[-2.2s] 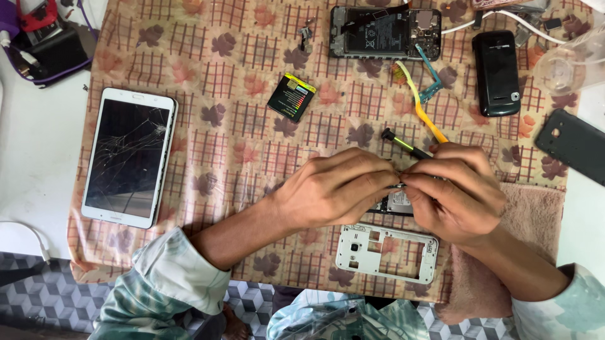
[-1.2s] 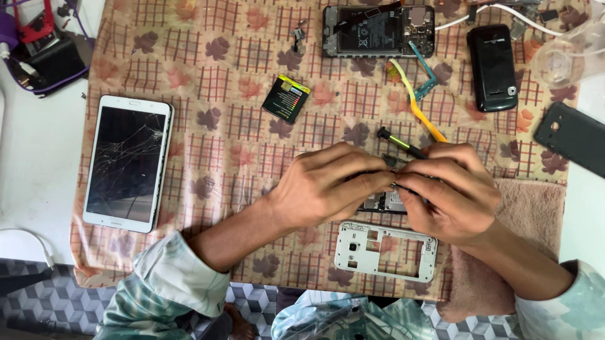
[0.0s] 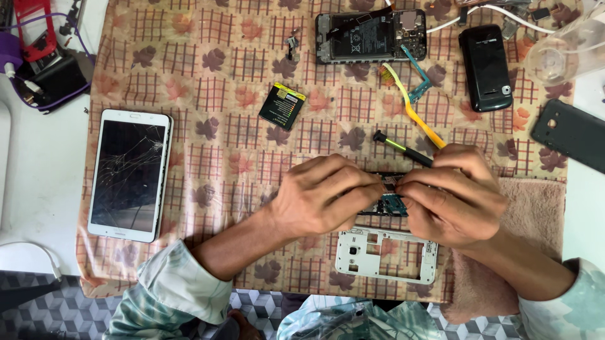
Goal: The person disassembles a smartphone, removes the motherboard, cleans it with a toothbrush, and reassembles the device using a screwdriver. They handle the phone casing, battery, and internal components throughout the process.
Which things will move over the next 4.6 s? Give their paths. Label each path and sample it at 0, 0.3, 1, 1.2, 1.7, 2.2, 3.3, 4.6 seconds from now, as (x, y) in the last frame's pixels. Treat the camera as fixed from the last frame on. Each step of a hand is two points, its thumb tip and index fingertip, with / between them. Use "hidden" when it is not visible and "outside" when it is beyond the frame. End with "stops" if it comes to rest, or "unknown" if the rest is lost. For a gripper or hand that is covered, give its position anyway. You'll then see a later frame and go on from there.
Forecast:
teal motherboard with silver shield: (391, 198) (392, 194) (391, 147) (382, 156) (383, 157) (376, 157) (350, 131) (358, 105)
left hand: (371, 189)/(377, 186) (377, 188)/(373, 183) (369, 169)/(368, 136) (371, 172)/(369, 167) (362, 168)/(369, 168) (369, 165)/(367, 170) (328, 133)/(336, 110) (328, 123)/(335, 106)
right hand: (399, 190)/(402, 185) (387, 184)/(400, 178) (399, 168)/(415, 123) (391, 170)/(388, 159) (390, 176)/(388, 170) (399, 162)/(384, 165) (415, 131)/(414, 113) (470, 101)/(457, 98)

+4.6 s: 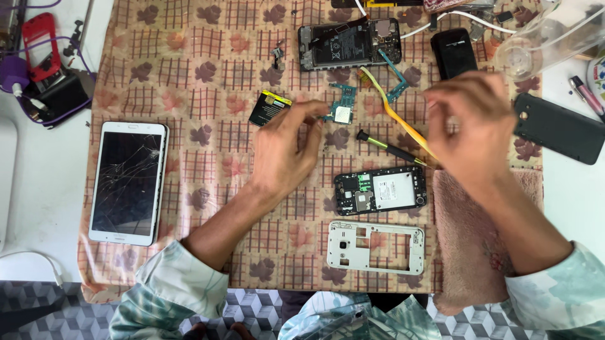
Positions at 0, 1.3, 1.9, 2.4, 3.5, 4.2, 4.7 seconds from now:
L-shaped blue circuit board: (398, 79) (371, 170) (363, 176) (339, 129) (315, 125) stops
black and green screwdriver: (392, 149) (392, 149) (392, 149) (379, 151) (342, 161) (339, 159) (336, 155)
left hand: (313, 122)/(318, 106) (359, 180)/(362, 159) (353, 160)/(359, 145) (327, 134)/(340, 131) (314, 128)/(331, 125) (316, 131)/(331, 126) (319, 135)/(334, 127)
right hand: (443, 96)/(431, 93) (392, 179)/(373, 166) (377, 175)/(375, 171) (394, 162)/(395, 148) (381, 182)/(394, 180) (380, 177)/(391, 177) (376, 170)/(367, 160)

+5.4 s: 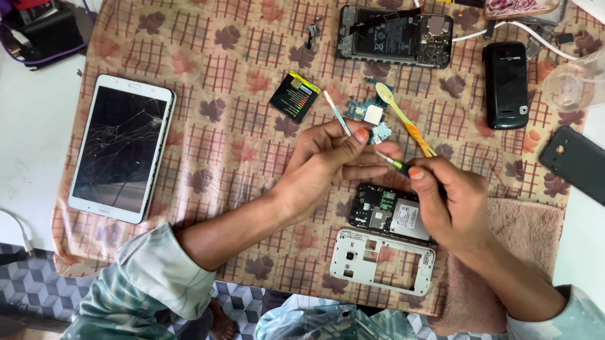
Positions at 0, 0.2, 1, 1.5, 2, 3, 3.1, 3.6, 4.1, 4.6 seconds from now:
L-shaped blue circuit board: (357, 128) (356, 126) (363, 147) (356, 129) (354, 127) (354, 131) (355, 132) (355, 140) (352, 134) (384, 159)
black and green screwdriver: (406, 170) (413, 163) (407, 170) (417, 161) (419, 160) (415, 162) (410, 166) (405, 171) (419, 171) (432, 129)
left hand: (358, 133)/(372, 138) (358, 131)/(373, 133) (371, 150)/(384, 156) (359, 133)/(374, 135) (357, 134)/(374, 130) (359, 140)/(374, 137) (361, 140)/(375, 143) (360, 142)/(373, 146) (354, 138)/(372, 140) (373, 158)/(397, 158)
right hand: (413, 171)/(410, 171) (419, 162)/(418, 161) (410, 175)/(414, 166) (419, 160)/(423, 154) (422, 160)/(425, 152) (412, 173)/(422, 157) (405, 175)/(416, 159) (407, 172)/(407, 159) (415, 171)/(419, 160) (407, 171)/(412, 151)

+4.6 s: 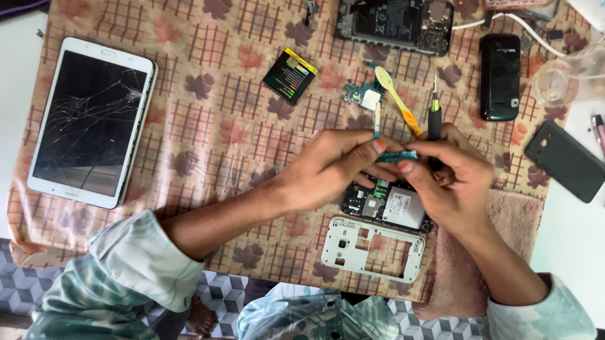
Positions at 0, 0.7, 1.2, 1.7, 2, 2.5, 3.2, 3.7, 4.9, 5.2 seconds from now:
black and green screwdriver: (435, 121) (451, 106) (491, 158) (455, 173) (440, 188) (439, 197) (433, 215) (431, 217) (460, 277) hidden
black phone chassis with silver plate: (388, 203) (398, 205) (397, 199) (396, 197) (397, 204) (398, 204) (396, 203) (396, 203) (401, 199) (403, 199)
left hand: (378, 148)/(400, 149) (371, 224)/(366, 170) (366, 208)/(380, 170) (347, 217)/(370, 179) (347, 223)/(384, 178) (349, 222)/(380, 175) (354, 226)/(386, 181) (352, 226)/(383, 181) (359, 212)/(377, 183) (359, 223)/(387, 179)
right hand: (406, 162)/(412, 142) (423, 138)/(428, 115) (517, 182)/(489, 156) (424, 170)/(423, 160) (406, 187)/(410, 177) (405, 196)/(408, 185) (392, 207)/(397, 197) (391, 209)/(399, 197) (417, 252)/(421, 233) outside

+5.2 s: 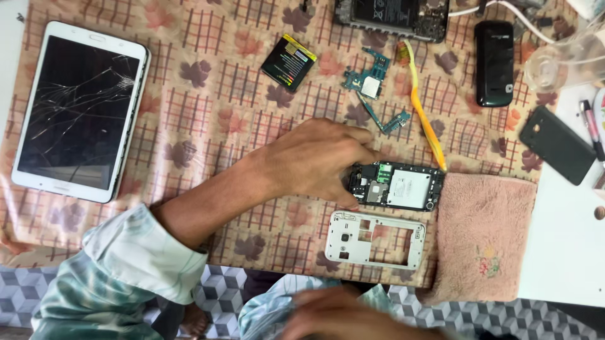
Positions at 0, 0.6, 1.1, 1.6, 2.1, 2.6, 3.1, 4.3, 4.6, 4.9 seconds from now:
black and green screwdriver: hidden hidden hidden (389, 243) (386, 283) (374, 289) (371, 283) (430, 155) (455, 124) (458, 130)
white phone midframe: (375, 240) (375, 240) (375, 240) (377, 242) (391, 233) (380, 236) (381, 231) (330, 136) stops
black phone chassis with silver plate: (395, 185) (398, 187) (398, 184) (387, 168) stops
left hand: (352, 211)/(378, 167) (351, 210)/(366, 177) (357, 209)/(390, 156) (361, 197)/(347, 188) (323, 247)/(342, 217) (323, 238)/(340, 222) (322, 237)/(344, 221) (367, 94)/(366, 103) (365, 103)/(367, 111) (369, 107)/(369, 115)
right hand: outside/(316, 334) (354, 317)/(353, 301) (379, 324)/(381, 309) (375, 280)/(388, 209) (389, 270)/(387, 250) (380, 275)/(374, 252) (390, 279)/(374, 254) (390, 132)/(394, 120) (411, 117)/(409, 106) (408, 117)/(410, 111)

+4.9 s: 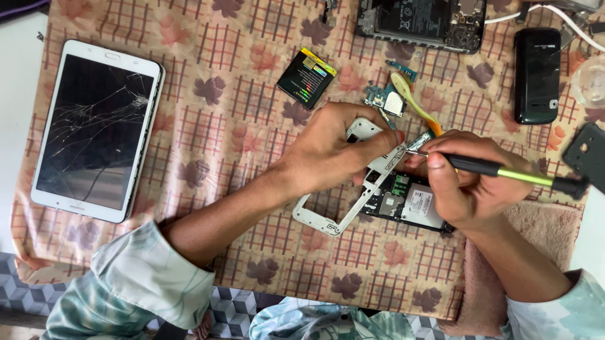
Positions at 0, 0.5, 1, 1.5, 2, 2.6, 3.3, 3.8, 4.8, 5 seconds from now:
black and green screwdriver: (496, 170) (484, 197) (505, 158) (480, 164) (473, 163) (490, 200) (574, 215) (472, 235) (444, 253) (427, 269)
white phone midframe: (349, 178) (349, 179) (352, 186) (363, 183) (362, 180) (410, 131) (384, 239) (361, 230) (358, 226) (355, 226)
left hand: (395, 140)/(394, 147) (393, 144)/(394, 143) (398, 149)/(398, 152) (398, 140)/(386, 145) (402, 134)/(390, 142) (386, 110)/(380, 87) (407, 155)/(418, 172) (398, 176)/(395, 177) (383, 169)/(394, 160) (388, 168)/(397, 153)
right hand: (438, 152)/(440, 144) (428, 165)/(431, 158) (452, 162)/(439, 165) (425, 164)/(446, 150) (418, 159)/(444, 146) (430, 158)/(432, 150) (539, 151)/(491, 152) (415, 219)/(413, 203) (382, 221)/(385, 217) (385, 230)/(393, 220)

